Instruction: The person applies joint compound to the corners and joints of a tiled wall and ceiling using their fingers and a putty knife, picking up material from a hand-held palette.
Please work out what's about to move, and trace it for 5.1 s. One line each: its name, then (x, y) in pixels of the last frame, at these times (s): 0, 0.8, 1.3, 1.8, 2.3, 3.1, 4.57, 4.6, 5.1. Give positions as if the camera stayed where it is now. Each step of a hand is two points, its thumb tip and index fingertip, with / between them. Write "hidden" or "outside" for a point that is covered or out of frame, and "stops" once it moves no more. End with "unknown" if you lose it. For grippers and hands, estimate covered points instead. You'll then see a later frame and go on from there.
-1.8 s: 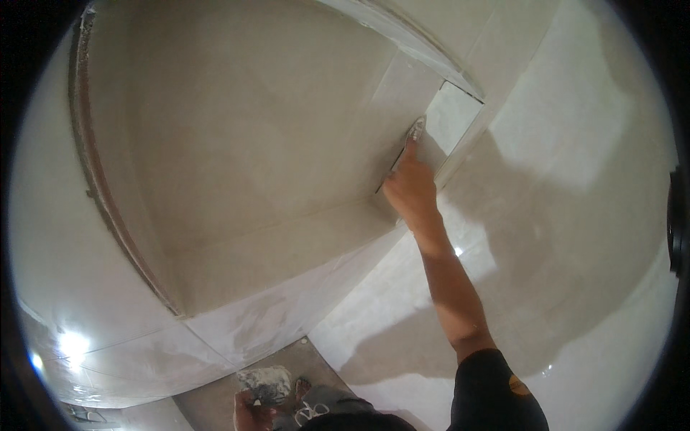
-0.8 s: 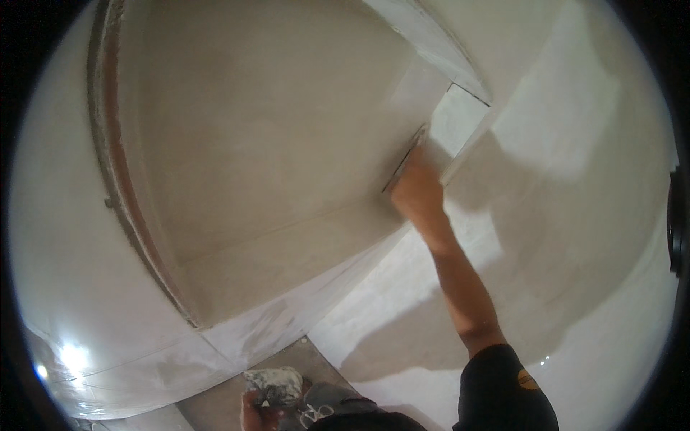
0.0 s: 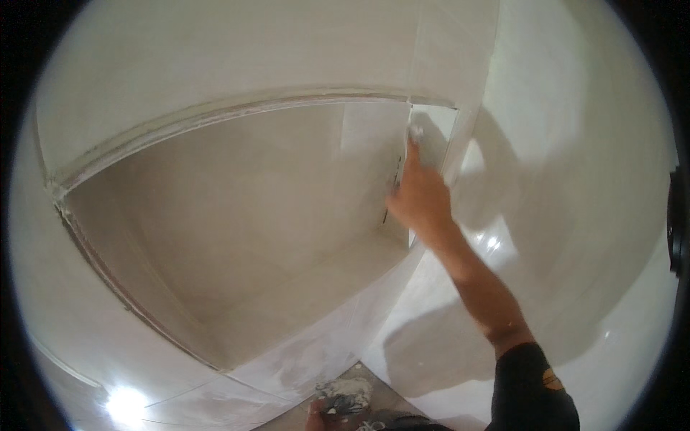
compound-smeared hand palette (flat grout spreader): (346, 394) (328, 417) (306, 410) (258, 419) (242, 370) (253, 371) (300, 346) (301, 345) (304, 353)
left hand: (332, 394)/(348, 391) (303, 414)/(309, 407) (287, 412)/(290, 403) (245, 401)/(248, 406) (237, 361)/(235, 361) (246, 362)/(244, 363) (277, 345)/(284, 349) (278, 345)/(285, 349) (282, 350)/(289, 352)
right hand: (411, 189)/(428, 140) (399, 176)/(411, 136) (378, 227)/(379, 215) outside outside outside (338, 135)/(354, 110) stops

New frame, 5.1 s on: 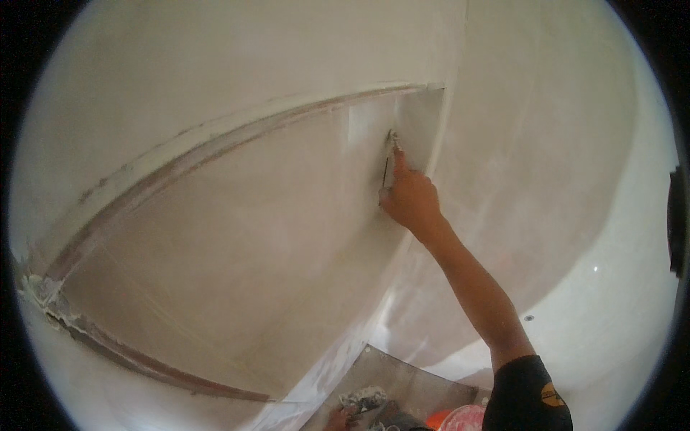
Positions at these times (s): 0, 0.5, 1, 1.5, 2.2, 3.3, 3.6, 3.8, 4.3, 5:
compound-smeared hand palette (flat grout spreader): (364, 400) (358, 403) (361, 401) hidden hidden (357, 396) (357, 398) (361, 397) (356, 403) (381, 402)
right hand: (387, 194)/(397, 152) (391, 189)/(400, 146) (389, 211)/(395, 175) (389, 218)/(392, 182) (394, 206)/(395, 178) (393, 187)/(404, 141) (390, 192)/(398, 146) (402, 156)/(411, 108) (396, 152)/(405, 103) (394, 196)/(396, 167)

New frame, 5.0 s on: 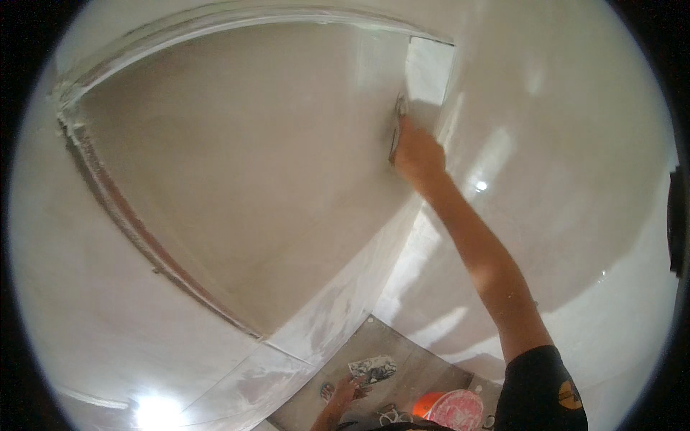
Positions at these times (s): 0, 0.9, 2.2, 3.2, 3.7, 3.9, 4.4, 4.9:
compound-smeared hand palette (flat grout spreader): (372, 371) (370, 408) (349, 389) (350, 382) (356, 375) stops
left hand: (360, 377)/(360, 376) (365, 408)/(361, 410) (335, 398)/(333, 395) (344, 392)/(344, 388) (351, 385)/(350, 381) (354, 382)/(353, 377) (353, 389)/(353, 386) (356, 387)/(357, 388)
right hand: (399, 149)/(403, 122) (432, 423)/(444, 423) (477, 335)/(457, 317) (439, 162)/(423, 169) (454, 166)/(450, 166) (443, 177)/(439, 172) (448, 172)/(450, 161) (448, 176)/(443, 165)

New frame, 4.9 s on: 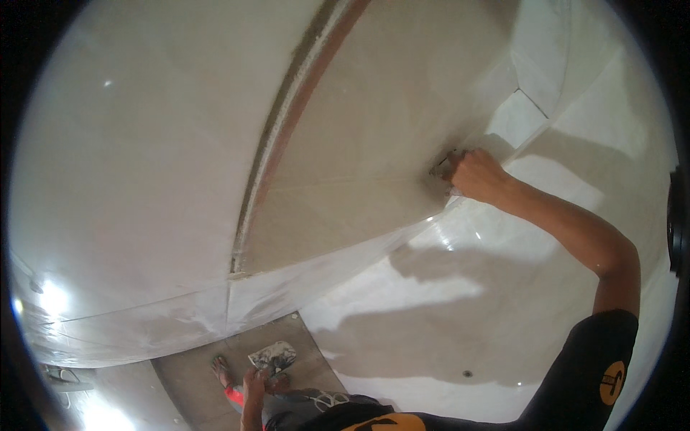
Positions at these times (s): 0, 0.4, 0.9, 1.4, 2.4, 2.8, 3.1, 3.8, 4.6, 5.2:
compound-smeared hand palette (flat grout spreader): (273, 358) (269, 356) (270, 354) (265, 355) (282, 363) (341, 338) (354, 332) (324, 332) (311, 320) (319, 336)
left hand: (265, 368)/(265, 370) (261, 367)/(263, 367) (260, 365)/(261, 363) (257, 367)/(258, 364) (270, 369)/(275, 369) (303, 361)/(290, 336) (312, 341)/(315, 330) (292, 345)/(293, 337) (282, 340)/(283, 329) (285, 343)/(297, 338)
right hand: (459, 190)/(460, 179) (467, 172)/(470, 160) (461, 177)/(456, 164) (489, 148)/(483, 133) (487, 208)/(440, 200) (480, 367)/(404, 343) (456, 362)/(398, 327) (396, 356)/(390, 306) (382, 340)/(377, 299) (362, 351)/(361, 315)

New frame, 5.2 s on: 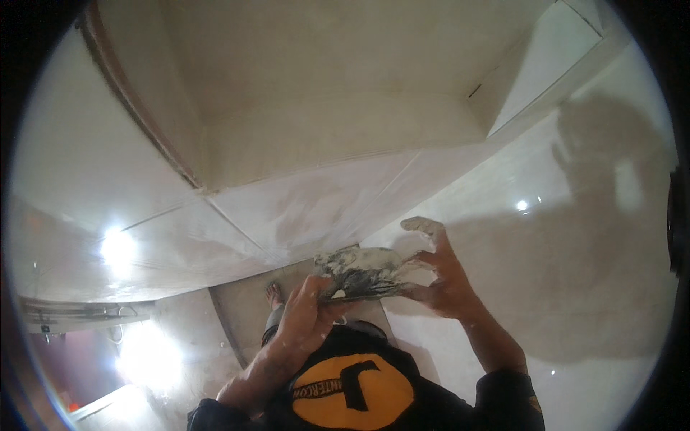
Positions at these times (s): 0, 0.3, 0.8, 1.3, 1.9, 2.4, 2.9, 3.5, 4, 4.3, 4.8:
compound-smeared hand palette (flat grout spreader): (361, 274) (335, 274) (340, 280) (342, 279) (341, 278) (343, 277) (345, 275) (356, 279) (359, 278) (354, 279) (354, 272)
left hand: (327, 278)/(341, 274) (314, 284)/(324, 281) (319, 286)/(329, 286) (319, 283)/(328, 281) (321, 282)/(329, 279) (320, 281)/(331, 278) (321, 279)/(329, 276) (330, 278)/(340, 279) (336, 276)/(345, 274) (327, 274)/(341, 272) (332, 281)/(337, 271)
right hand: (395, 295)/(398, 258) (443, 246)/(448, 195) (481, 123)/(505, 92) (484, 131)/(502, 99) (487, 122)/(500, 97) (484, 126)/(501, 93) (488, 118)/(500, 94) (497, 122)/(494, 119) (561, 68)/(553, 53) (537, 76)/(552, 45) (506, 91)/(532, 64)

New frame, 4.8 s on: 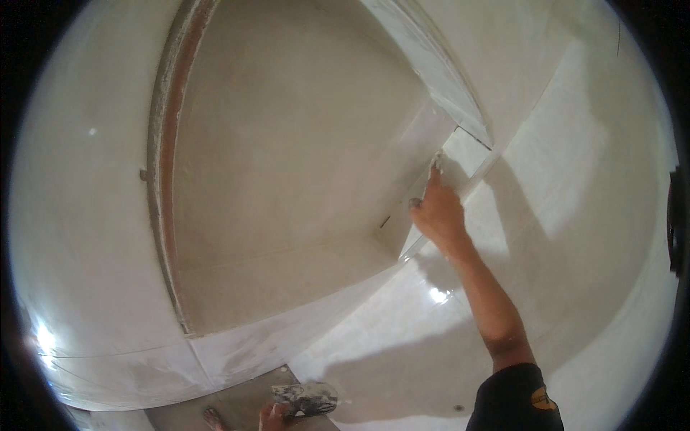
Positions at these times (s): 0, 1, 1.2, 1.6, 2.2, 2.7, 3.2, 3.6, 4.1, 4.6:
compound-smeared hand palette (flat grout spreader): (305, 399) (293, 416) (297, 416) (305, 411) outside outside outside outside (224, 430) (240, 417)
left hand: (288, 413)/(287, 402) (278, 424)/(277, 420) (287, 427)/(279, 420) (301, 428)/(297, 417) outside outside outside outside (211, 430)/(212, 429) (217, 411)/(227, 414)
right hand: (417, 200)/(436, 169) (408, 226)/(421, 191) (403, 226)/(417, 188) (400, 250)/(403, 220) outside outside outside outside (366, 385)/(369, 361) (391, 235)/(412, 206)

